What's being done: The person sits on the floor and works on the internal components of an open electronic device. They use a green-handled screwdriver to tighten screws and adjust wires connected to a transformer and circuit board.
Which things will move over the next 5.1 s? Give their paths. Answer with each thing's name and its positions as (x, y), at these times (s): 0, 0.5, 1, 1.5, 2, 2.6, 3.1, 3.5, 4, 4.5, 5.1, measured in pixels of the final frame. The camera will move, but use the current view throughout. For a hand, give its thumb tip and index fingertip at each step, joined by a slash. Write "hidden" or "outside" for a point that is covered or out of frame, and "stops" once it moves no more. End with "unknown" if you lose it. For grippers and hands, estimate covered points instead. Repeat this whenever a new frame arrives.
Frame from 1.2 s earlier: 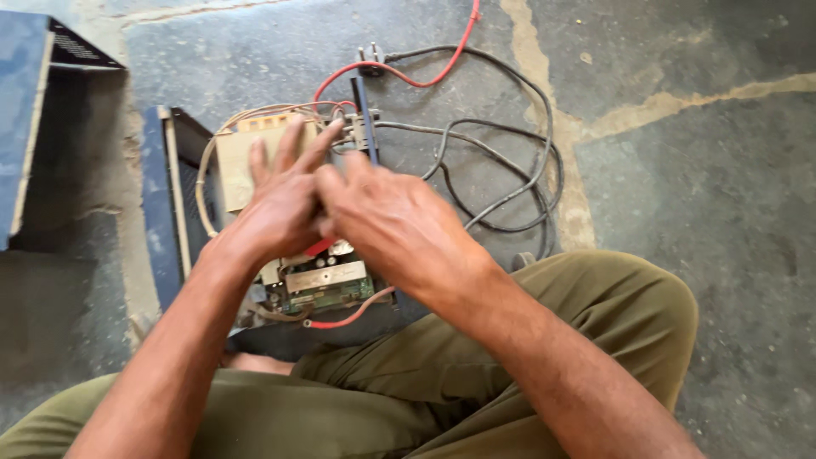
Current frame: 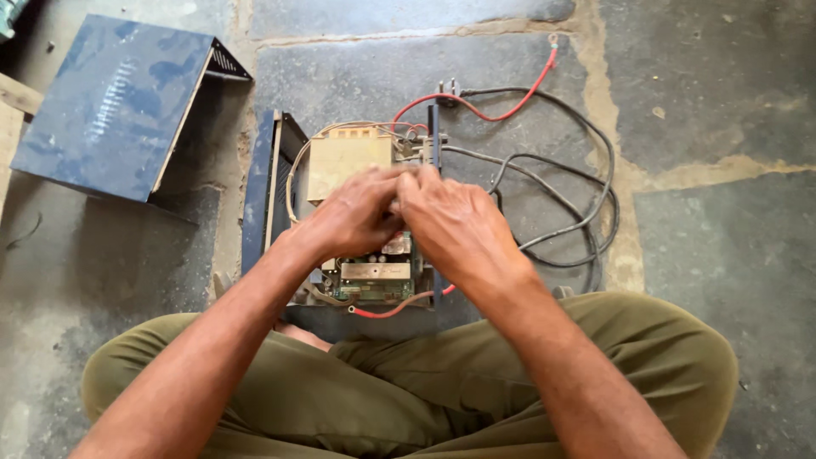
green-handled screwdriver: hidden hidden hidden (411, 209) (420, 195) (408, 189) (413, 190) (417, 190) (247, 91) (276, 56) (279, 51)
left hand: (403, 228)/(411, 198) (403, 234)/(412, 219) (409, 234)/(409, 204) (407, 228)/(407, 197) (405, 232)/(411, 195) (405, 222)/(405, 201) (406, 213)/(423, 177) (405, 232)/(412, 180) (280, 98)/(282, 103) (288, 83)/(273, 74) (288, 80)/(277, 72)
right hand: (400, 215)/(407, 198) (395, 213)/(402, 188) (398, 215)/(397, 184) (401, 220)/(412, 194) (416, 220)/(410, 197) (404, 221)/(399, 199) (414, 217)/(408, 194) (405, 199)/(410, 170) (418, 224)/(416, 217) (432, 222)/(428, 216) (447, 220)/(440, 221)

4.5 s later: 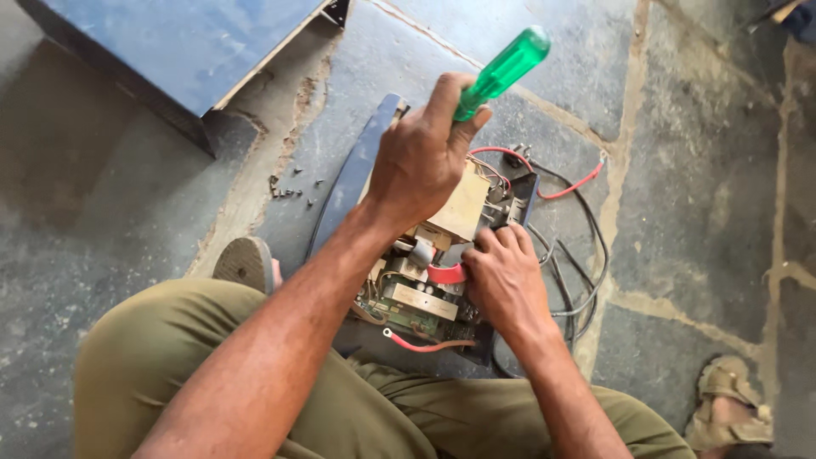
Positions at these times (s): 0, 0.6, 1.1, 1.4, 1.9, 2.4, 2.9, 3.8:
green-handled screwdriver: (491, 80) (500, 80) (514, 91) (518, 93) (517, 93) (516, 99) (513, 101) (497, 108)
left hand: (484, 110)/(470, 91) (490, 110)/(475, 92) (501, 119)/(483, 97) (501, 120)/(484, 102) (499, 123)/(482, 103) (498, 125)/(482, 111) (495, 127)/(479, 112) (483, 130)/(468, 115)

